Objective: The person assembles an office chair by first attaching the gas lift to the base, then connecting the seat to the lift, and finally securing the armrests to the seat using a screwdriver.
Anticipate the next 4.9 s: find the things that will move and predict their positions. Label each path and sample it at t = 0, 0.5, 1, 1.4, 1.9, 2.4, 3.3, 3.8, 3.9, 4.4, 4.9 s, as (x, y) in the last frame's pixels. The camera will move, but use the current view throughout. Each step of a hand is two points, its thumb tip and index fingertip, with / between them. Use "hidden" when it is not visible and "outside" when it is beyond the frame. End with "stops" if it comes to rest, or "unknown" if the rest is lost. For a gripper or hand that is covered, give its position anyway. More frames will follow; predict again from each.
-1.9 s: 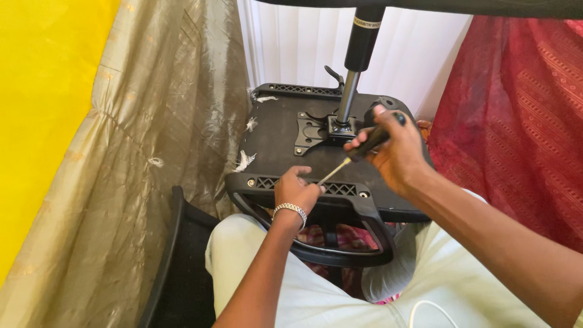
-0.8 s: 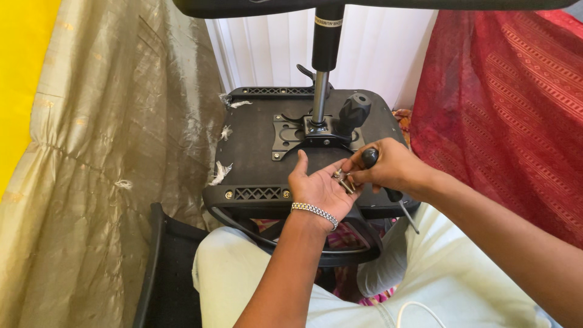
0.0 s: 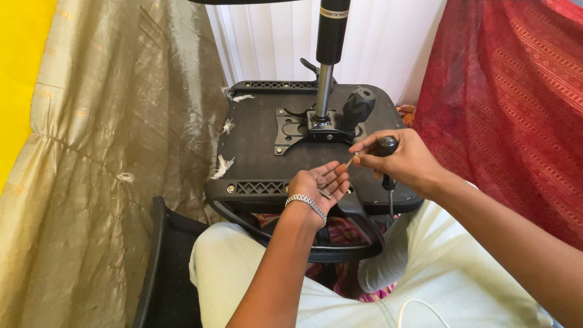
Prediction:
black-handled screwdriver: (389, 177) (369, 177) (367, 181) (372, 177) (372, 177) (363, 184) (355, 176) (362, 181) (363, 177) (367, 141) (358, 153)
metal screw: (351, 161) (348, 189) (349, 191) (350, 190) (350, 191) (347, 191) (338, 185) (346, 187) (347, 188) stops
left hand: (320, 174)/(336, 164) (324, 177)/(331, 183) (333, 208)/(327, 179) (332, 214)/(315, 193) (333, 211)/(316, 191) (334, 209)/(317, 190) (334, 207)/(318, 188) (327, 194)/(328, 173) (334, 195)/(330, 173) (347, 190)/(346, 185) (347, 190)/(345, 184)
right hand: (358, 161)/(355, 154) (359, 185)/(353, 177) (358, 189)/(353, 180) (359, 188)/(356, 178) (358, 188)/(355, 180) (356, 192)/(348, 186) (336, 187)/(350, 182) (352, 191)/(349, 185) (350, 187)/(351, 179) (370, 80)/(384, 111) (354, 100)/(369, 133)

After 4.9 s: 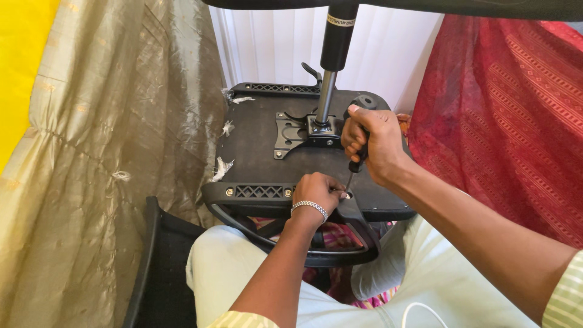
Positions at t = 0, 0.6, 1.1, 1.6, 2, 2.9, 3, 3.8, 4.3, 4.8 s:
black-handled screwdriver: (357, 159) (348, 156) (349, 156) (348, 158) (335, 155) (353, 162) (348, 162) (354, 169) (358, 166) (359, 173)
left hand: (344, 194)/(342, 189) (345, 196)/(343, 188) (348, 192)/(342, 188) (352, 191)/(340, 187) (345, 187)/(341, 184) (326, 223)/(330, 186) (331, 197)/(329, 187) (316, 211)/(321, 194) stops
right hand: (354, 107)/(368, 140) (343, 142)/(331, 123) (335, 148)/(332, 120) (327, 147)/(345, 127) (340, 155)/(311, 119) (331, 159)/(344, 143) (325, 153)/(338, 150) (353, 126)/(339, 146) (358, 124)/(367, 154) (367, 131)/(351, 151)

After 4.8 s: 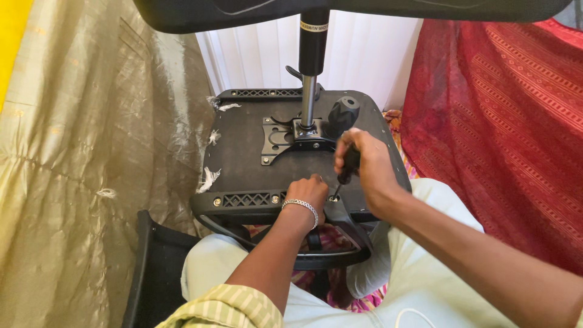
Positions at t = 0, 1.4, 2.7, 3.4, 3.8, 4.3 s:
right hand: (351, 128)/(338, 149) (336, 139)/(333, 176) (355, 128)/(355, 168) (326, 118)/(313, 137) (351, 126)/(345, 133) (339, 156)/(342, 136)

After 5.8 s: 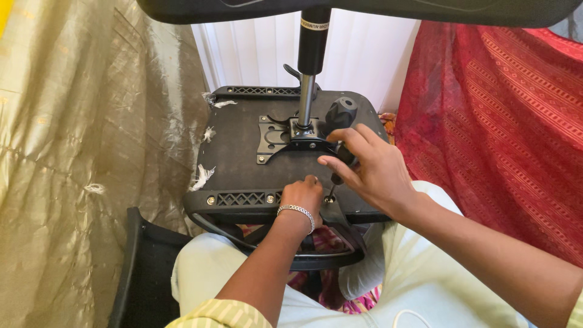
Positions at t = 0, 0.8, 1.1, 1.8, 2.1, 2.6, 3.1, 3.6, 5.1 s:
black-handled screwdriver: (340, 169) (335, 170) (337, 170) (382, 162) (372, 200) (356, 220) (359, 217) (367, 191) (333, 193)
small bunch of metal screws: hidden hidden hidden hidden (305, 192) (312, 182) (315, 184) (311, 190) hidden
left hand: (313, 219)/(314, 188) (314, 220)/(314, 193) (313, 219)/(312, 189) (282, 170)/(292, 157) (300, 172)/(301, 158) (316, 170)/(321, 145) (314, 173)/(317, 148) (307, 173)/(318, 164) (270, 183)/(265, 197)
right hand: (327, 165)/(336, 142) (334, 171)/(323, 133) (324, 169)/(338, 136) (386, 110)/(385, 119) (330, 166)/(331, 170) (335, 173)/(334, 182) (331, 183)/(330, 185) (331, 165)/(326, 166) (322, 212)/(320, 199)

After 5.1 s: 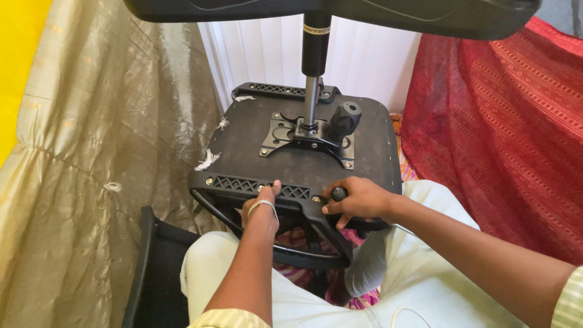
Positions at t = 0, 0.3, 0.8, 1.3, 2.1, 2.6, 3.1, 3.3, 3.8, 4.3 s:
black-handled screwdriver: (340, 194) (380, 213) (396, 208) (397, 204) (424, 202) (382, 159) (371, 117) (359, 73) (397, 62) outside
black office chair: (307, 137) (302, 139) (304, 141) (315, 138) (304, 141) (307, 138) (314, 135) (323, 125) stops
left hand: (278, 182)/(272, 195) (255, 177)/(245, 190) (246, 161)/(229, 171) (293, 189)/(254, 193) (261, 184)/(220, 207) (256, 156)/(250, 169) (299, 83)/(312, 89) (311, 36)/(321, 38) (322, 53)/(324, 49) outside
right hand: (328, 213)/(327, 199) (329, 200)/(327, 197) (361, 176)/(359, 172) (370, 176)/(372, 175) (397, 159)/(404, 161) (371, 108)/(367, 105) (365, 65)/(362, 58) (359, 16)/(356, 18) (408, 9)/(390, 14) outside

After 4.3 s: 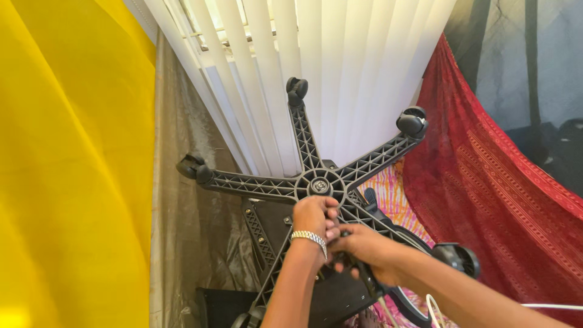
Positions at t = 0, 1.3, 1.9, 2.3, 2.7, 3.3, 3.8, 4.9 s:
black-handled screwdriver: (373, 287) hidden (385, 238) (363, 238) (366, 268) (363, 270) (365, 263) (420, 259)
black office chair: (317, 214) (306, 219) (298, 209) (296, 208) (296, 216) (300, 223) (300, 215) (330, 199)
left hand: (322, 205)/(331, 204) (297, 241)/(280, 236) (283, 219)/(271, 221) (290, 206)/(287, 215) (298, 213)/(295, 220) (302, 214)/(301, 222) (296, 211)/(293, 219) (298, 212)/(298, 218)
right hand: (330, 247)/(329, 246) (357, 221)/(352, 237) (354, 177)/(335, 193) (353, 184)/(342, 188) (335, 244)/(336, 236) (330, 262)/(322, 241) (338, 251)/(326, 235) (377, 233)/(364, 227)

